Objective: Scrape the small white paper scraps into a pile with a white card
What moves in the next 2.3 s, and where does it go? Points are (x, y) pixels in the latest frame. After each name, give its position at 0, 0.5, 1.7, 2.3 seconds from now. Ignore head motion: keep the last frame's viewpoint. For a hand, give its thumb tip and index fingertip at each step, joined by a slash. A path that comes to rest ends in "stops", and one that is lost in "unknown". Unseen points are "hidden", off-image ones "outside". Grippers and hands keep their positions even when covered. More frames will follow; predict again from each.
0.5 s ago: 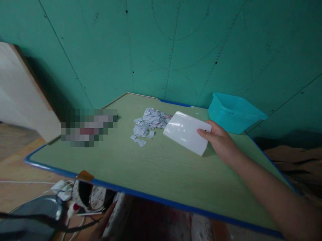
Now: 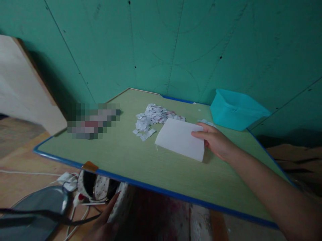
white card: (181, 139) (178, 145) (172, 161) (172, 164)
floral fabric basket: hidden (159, 219) (153, 234) (155, 238)
tiny white paper scrap: (157, 148) (157, 148) (150, 180) hidden
right hand: (191, 132)/(190, 129) (188, 137)/(186, 133) (183, 159)/(180, 154) (184, 163)/(180, 157)

